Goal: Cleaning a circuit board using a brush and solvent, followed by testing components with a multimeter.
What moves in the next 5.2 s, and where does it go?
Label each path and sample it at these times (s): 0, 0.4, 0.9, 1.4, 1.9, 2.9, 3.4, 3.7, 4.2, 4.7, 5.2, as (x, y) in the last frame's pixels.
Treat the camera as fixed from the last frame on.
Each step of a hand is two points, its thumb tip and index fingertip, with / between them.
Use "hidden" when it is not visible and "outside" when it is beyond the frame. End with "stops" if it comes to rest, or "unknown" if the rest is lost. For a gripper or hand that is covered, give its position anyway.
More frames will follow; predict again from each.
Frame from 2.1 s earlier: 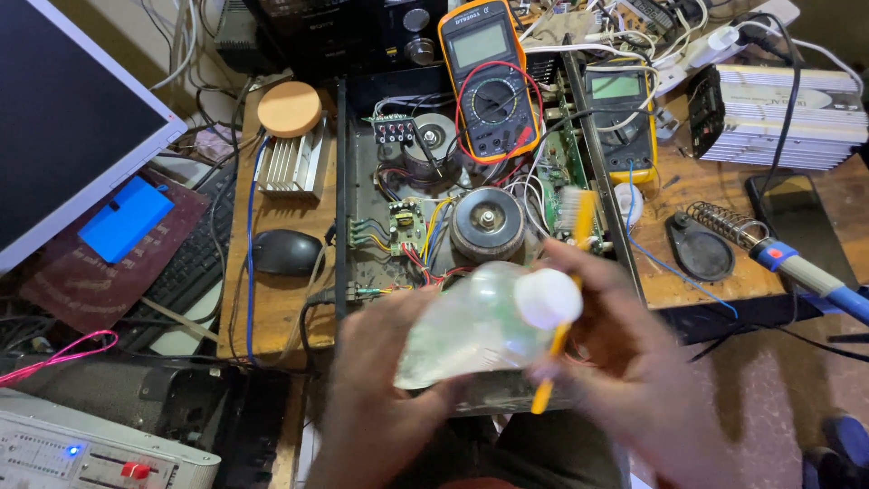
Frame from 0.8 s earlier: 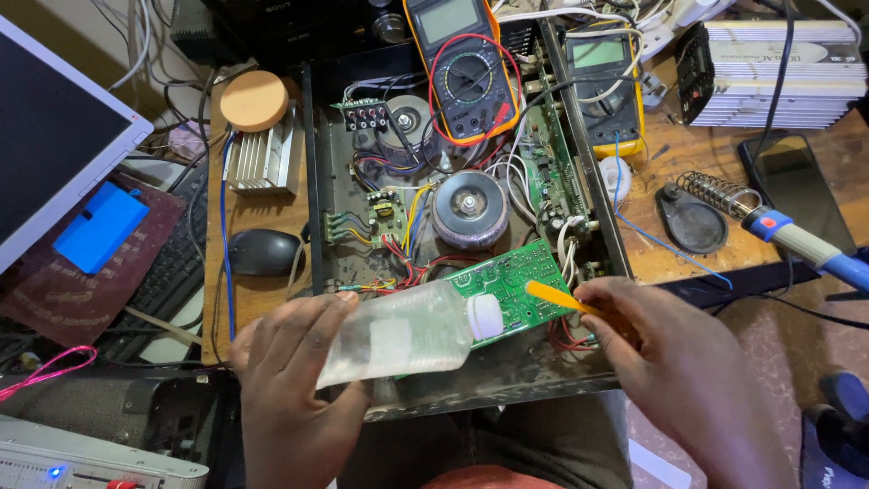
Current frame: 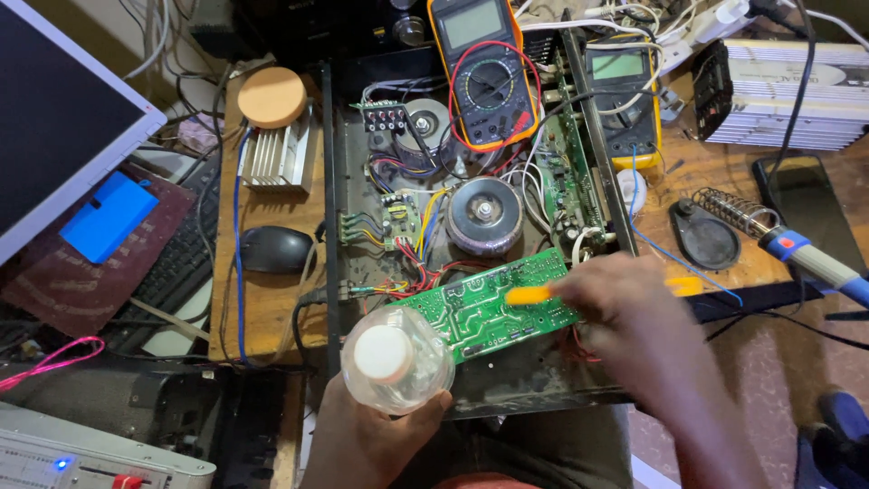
clear plastic solvent bottle: (395, 361) (395, 364) (398, 367) (402, 365) (413, 366) (740, 91) (731, 113) stops
orange toothbrush: (604, 289) (584, 300) (594, 294) (602, 309) (627, 336) (793, 97) (766, 192) (600, 328) (611, 295) (600, 270) (590, 279)
green circuit board: (482, 310) (482, 310) (482, 310) (482, 310) (482, 310) (503, 322) (497, 315) (487, 317) (480, 299) (487, 272) (485, 253)
left hand: (443, 396)/(416, 345) (444, 397)/(402, 329) (446, 397)/(401, 327) (448, 398)/(393, 326) (476, 422)/(439, 360) (458, 371)/(447, 287) (451, 379)/(447, 280) (436, 380)/(433, 280) (423, 320)/(426, 265) (402, 259)/(413, 237) (412, 224)/(424, 202)
right hand: (590, 335)/(549, 296) (595, 338)/(529, 305) (578, 324)/(543, 295) (569, 322)/(544, 307) (636, 368)/(583, 346) (703, 107)/(816, 58) (753, 196)/(762, 165) (584, 319)/(566, 267) (569, 309)/(564, 274) (578, 277)/(579, 289) (582, 249)/(596, 285)

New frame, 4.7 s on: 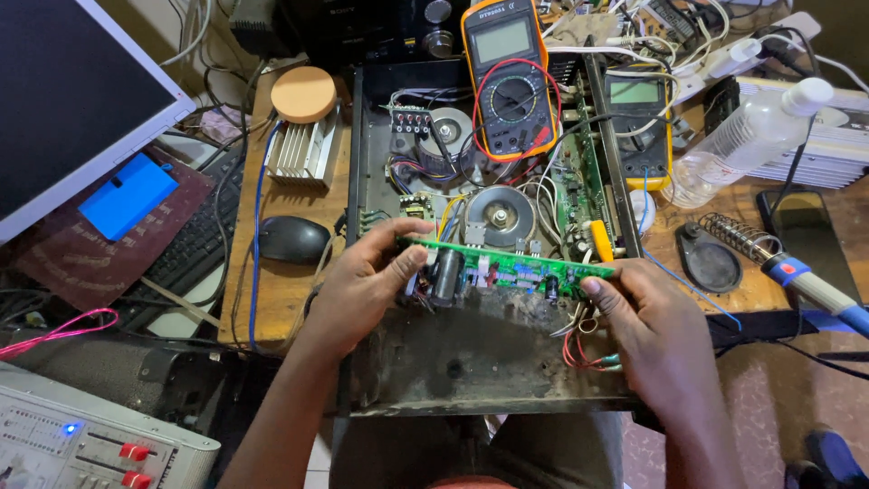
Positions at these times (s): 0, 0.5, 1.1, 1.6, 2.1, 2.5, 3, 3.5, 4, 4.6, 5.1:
orange toothbrush: (610, 278) (599, 287) (616, 252) (621, 269) (641, 303) (614, 283) (633, 267) (641, 247) (613, 228) (616, 223) (618, 219)
green circuit board: (509, 266) (510, 252) (499, 238) stops
left hand: (424, 252)/(434, 234) (437, 219)/(448, 201) (442, 221)/(435, 200) (445, 219)/(438, 200) (448, 220)/(441, 200) (445, 222)/(438, 201) (448, 222)/(442, 203) (446, 221)/(441, 202) (447, 222)/(441, 204) (455, 225)/(447, 200) (448, 225)/(442, 207)
right hand: (589, 283)/(588, 295) (594, 258)/(605, 293) (602, 247)/(609, 213) (609, 259)/(606, 227) (634, 306)/(633, 283) (591, 284)/(588, 263) (625, 280)/(607, 249) (627, 254)/(609, 228) (582, 227)/(574, 202) (566, 218)/(574, 209) (601, 232)/(577, 211)

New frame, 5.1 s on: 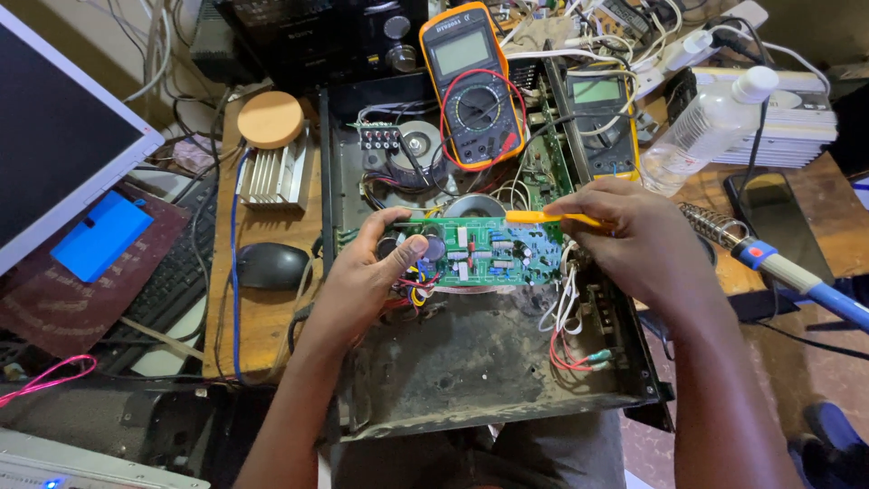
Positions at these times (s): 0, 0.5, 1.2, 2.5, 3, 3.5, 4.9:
orange toothbrush: (587, 220) (547, 208) (570, 215) (618, 283) (604, 281) (624, 283) (574, 339)
right hand: (572, 233)/(546, 215) (523, 220)/(508, 221) (545, 225)/(532, 229) (584, 291)/(563, 275) (595, 308)/(549, 280) (594, 291)/(566, 269) (537, 340)/(516, 280)

